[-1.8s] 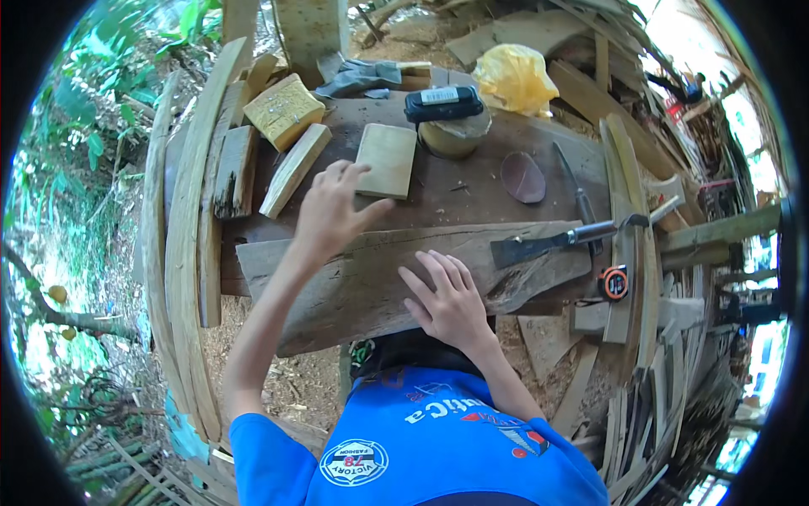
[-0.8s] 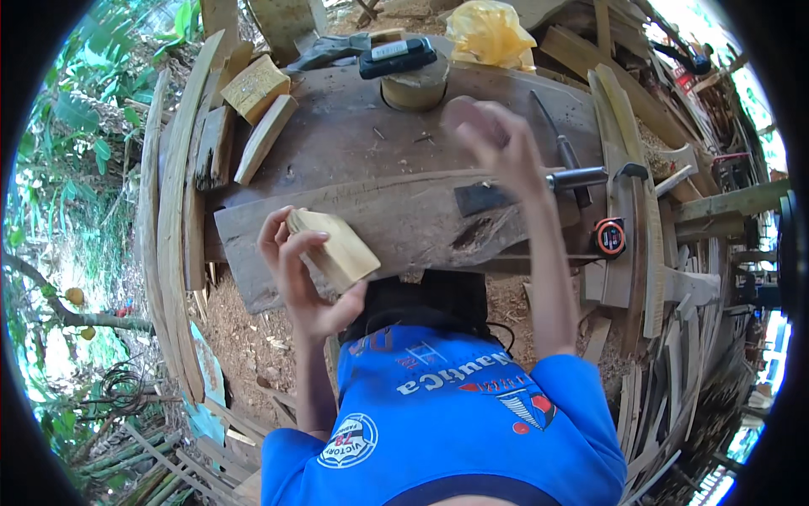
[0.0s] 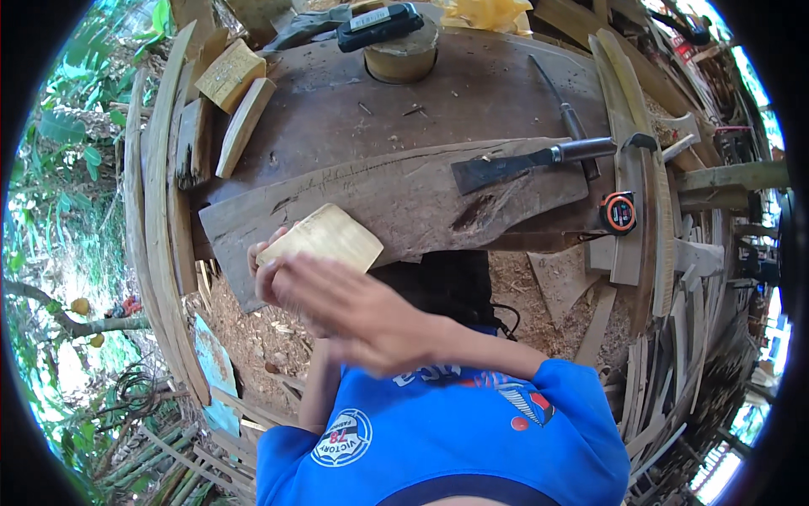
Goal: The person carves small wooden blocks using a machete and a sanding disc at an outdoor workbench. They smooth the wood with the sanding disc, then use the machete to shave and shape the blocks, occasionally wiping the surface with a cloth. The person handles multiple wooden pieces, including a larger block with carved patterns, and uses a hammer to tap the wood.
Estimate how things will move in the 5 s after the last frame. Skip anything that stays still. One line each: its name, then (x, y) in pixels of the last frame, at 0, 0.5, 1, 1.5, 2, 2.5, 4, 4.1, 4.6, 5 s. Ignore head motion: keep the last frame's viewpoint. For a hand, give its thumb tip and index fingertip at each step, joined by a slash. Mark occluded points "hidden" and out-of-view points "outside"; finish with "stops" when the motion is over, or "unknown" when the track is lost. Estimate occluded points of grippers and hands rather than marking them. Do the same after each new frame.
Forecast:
pale flat wooden block: (324, 243) (331, 243) (332, 240) (323, 239) (340, 236) (346, 262) (364, 238) (364, 235) (380, 239) (376, 229)
round sanding disc: (355, 287) (373, 284) (368, 287) (391, 262) (404, 226) (403, 243) (428, 219) (428, 217) (441, 199) (408, 190)
left hand: (297, 302)/(265, 261) (335, 257)/(304, 243) (327, 260)/(303, 242) (335, 251)/(313, 233) (370, 247)/(321, 203) (376, 263)/(339, 245) (384, 237)/(364, 214) (383, 236)/(362, 214) (405, 241)/(382, 216) (401, 241)/(379, 217)
right hand: (321, 354)/(288, 286) (384, 338)/(336, 238) (379, 342)/(335, 237) (381, 290)/(363, 207) (397, 266)/(381, 200) (408, 292)/(386, 204) (423, 247)/(407, 183) (427, 248)/(409, 181) (438, 229)/(415, 171) (425, 227)/(398, 180)

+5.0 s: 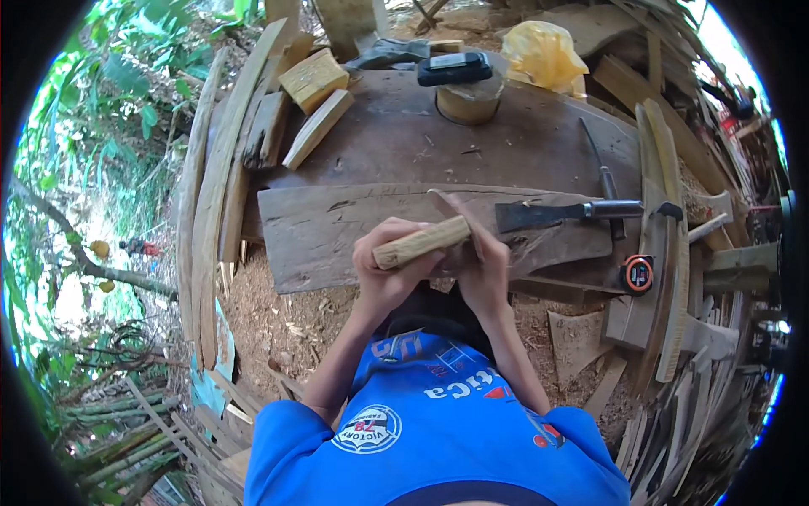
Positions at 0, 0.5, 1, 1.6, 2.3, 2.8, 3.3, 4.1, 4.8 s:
pale flat wooden block: (422, 242) (419, 241) (415, 240) (415, 246) (397, 261) (386, 263) (399, 263) (428, 253) (401, 268)
round sanding disc: (455, 218) (464, 233) (467, 230) (468, 232) (470, 259) (391, 289) (408, 267) (402, 264) (414, 235)
left hand: (440, 259)/(427, 233) (439, 255)/(423, 230) (431, 249)/(415, 230) (429, 252)/(411, 234) (361, 249)/(374, 208) (343, 265)/(344, 204) (358, 259)/(350, 201) (387, 232)/(380, 183) (387, 243)/(380, 185)
right hand: (462, 252)/(449, 206) (465, 257)/(452, 216) (471, 252)/(465, 211) (471, 258)/(467, 213) (481, 282)/(470, 239) (408, 315)/(385, 279) (411, 300)/(397, 258) (414, 312)/(398, 229) (411, 289)/(401, 227)

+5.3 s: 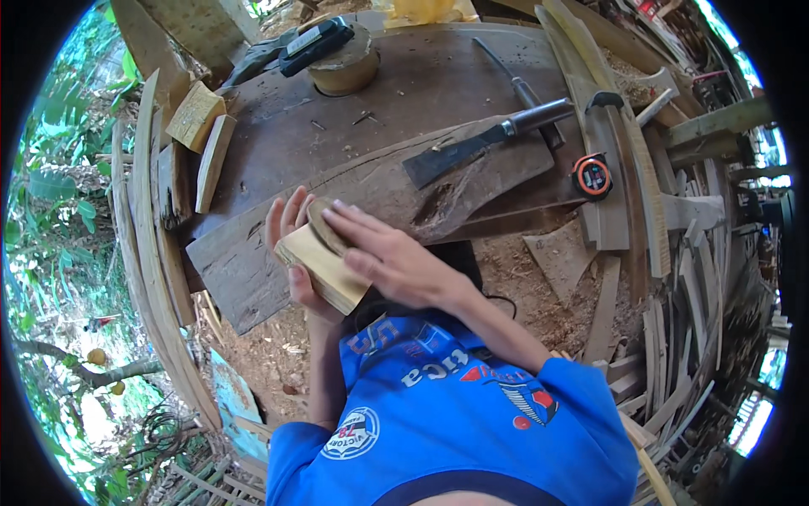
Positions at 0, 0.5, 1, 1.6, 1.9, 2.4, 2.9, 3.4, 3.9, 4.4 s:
pale flat wooden block: (324, 268) (328, 265) (331, 256) (338, 252) (344, 249) (352, 267) (347, 266) (333, 240) (330, 238) (324, 251)
round sanding disc: (330, 228) (340, 231) (359, 275) (380, 246) (380, 244) (383, 229) (378, 234) (393, 200) (376, 211) (347, 225)
left hand: (286, 259)/(275, 198) (293, 257)/(281, 204) (301, 256)/(302, 200) (311, 242)/(312, 194) (321, 233)/(316, 189) (356, 271)/(317, 264) (349, 260)/(310, 264) (326, 232)/(307, 254) (314, 242)/(317, 224) (321, 281)/(302, 209)
right hand: (336, 279)/(322, 218) (354, 274)/(329, 231) (375, 278)/(348, 247) (393, 263)/(378, 240) (396, 261)/(380, 234) (415, 270)/(388, 235) (377, 271)/(373, 223) (395, 242)/(385, 188) (393, 246)/(366, 191) (374, 252)/(338, 209)

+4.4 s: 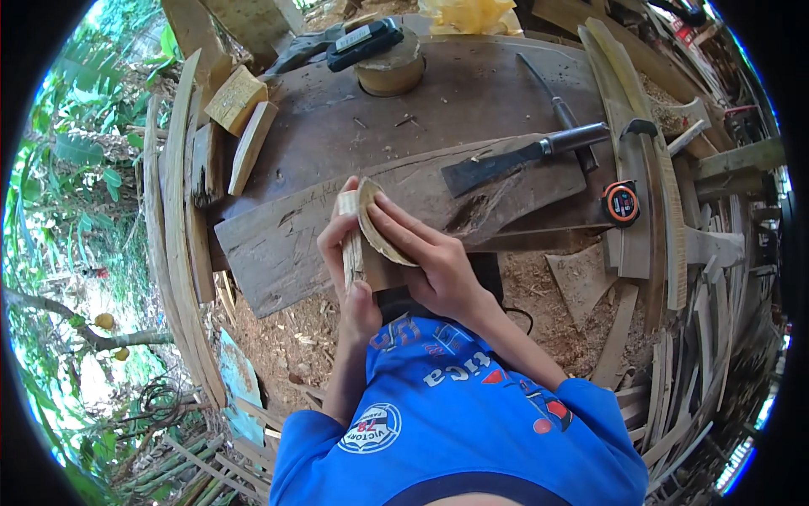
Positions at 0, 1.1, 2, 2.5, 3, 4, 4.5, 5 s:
pale flat wooden block: (359, 247) (313, 232) (319, 200) (321, 229) (347, 235) (361, 219) (364, 225) (367, 226)
round sanding disc: (380, 224) (327, 215) (292, 221) (459, 107) (491, 63) stops
wide chisel with wooden handle: (528, 152) (528, 152) (528, 152) (528, 152) (532, 149) (518, 159) (509, 142) (651, 202)
left hand: (354, 275)/(340, 202) (277, 209)/(302, 169) (272, 211)/(287, 178) (290, 203)/(312, 167) (362, 233)/(357, 180) (368, 235)/(358, 219) (374, 242)/(363, 221) (376, 240)/(362, 223)
right hand: (406, 253)/(377, 207) (322, 255)/(320, 189) (290, 256)/(271, 196) (490, 111)/(519, 77) (561, 123)/(586, 125) (515, 108)/(522, 118) (574, 131)/(499, 88) (743, 189)/(728, 204)

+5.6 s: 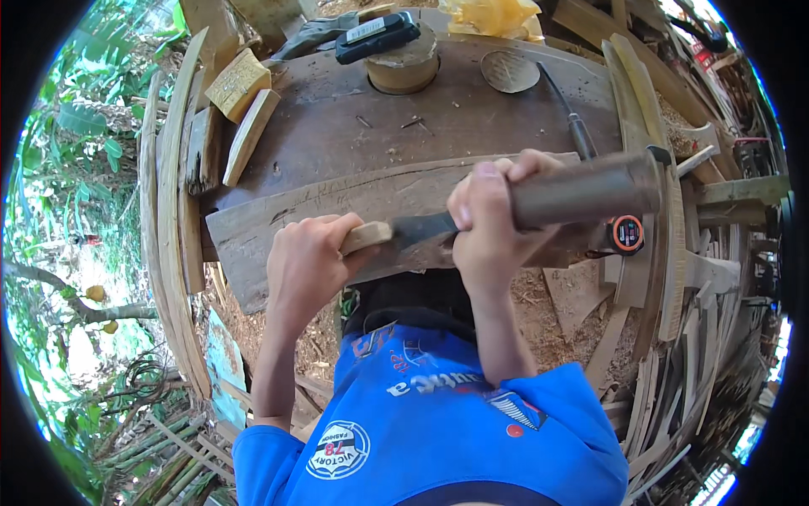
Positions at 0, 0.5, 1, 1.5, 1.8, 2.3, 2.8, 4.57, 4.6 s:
pale flat wooden block: (364, 237) (361, 253) (358, 256) (353, 254) (353, 259) (347, 262) (344, 260) (337, 270) (329, 273)
wide chisel with wooden handle: (487, 213) (566, 252) (596, 328) (547, 350) (439, 331) (444, 303) (386, 321) (437, 296) (371, 298)
left hand: (368, 254)/(356, 236) (363, 273)/(367, 244) (362, 275)/(364, 246) (358, 264)/(359, 248) (363, 274)/(366, 247) (359, 274)/(359, 248) (360, 273)/(356, 253) (348, 272)/(344, 270) (347, 273)/(343, 270)
right hand: (523, 165)/(548, 175) (553, 193)/(584, 192) (632, 425)/(681, 369) (554, 367)/(602, 356) (427, 286)/(459, 274) (479, 256)/(514, 241) (420, 266)/(449, 251) (523, 362)/(577, 369) (468, 316)/(512, 314)

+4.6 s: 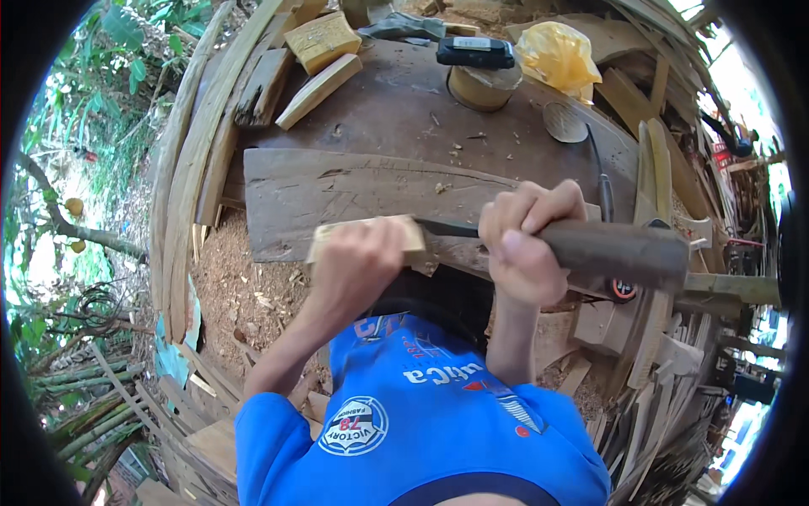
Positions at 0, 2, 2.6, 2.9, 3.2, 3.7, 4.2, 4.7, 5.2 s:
pale flat wooden block: (372, 240) (383, 245) (379, 245) (377, 250) (382, 245) (386, 243) (400, 229) stops
round sanding disc: (565, 121) (565, 121) (565, 121) (565, 121) (565, 121) (565, 121) (565, 121) (563, 119) (484, 141)
wide chisel with wooden handle: (531, 240) (575, 312) (545, 245) (621, 344) (509, 282) (617, 257) (563, 241) (565, 230) hidden
left hand: (389, 246)/(387, 242) (405, 240)/(398, 240) (391, 259)/(386, 259) (392, 259)/(387, 259) (394, 258)/(391, 257) (413, 282)/(424, 225) (434, 276)/(439, 197) (414, 273)/(405, 191) (426, 271)/(395, 187)
right hand: (568, 284)/(601, 285) (523, 370)/(544, 355) (551, 229)/(573, 212) (618, 434)/(659, 397) (482, 269)/(512, 266) (672, 282)/(663, 277) (575, 260)/(556, 269) (551, 120)/(573, 109) (503, 171)/(503, 161)

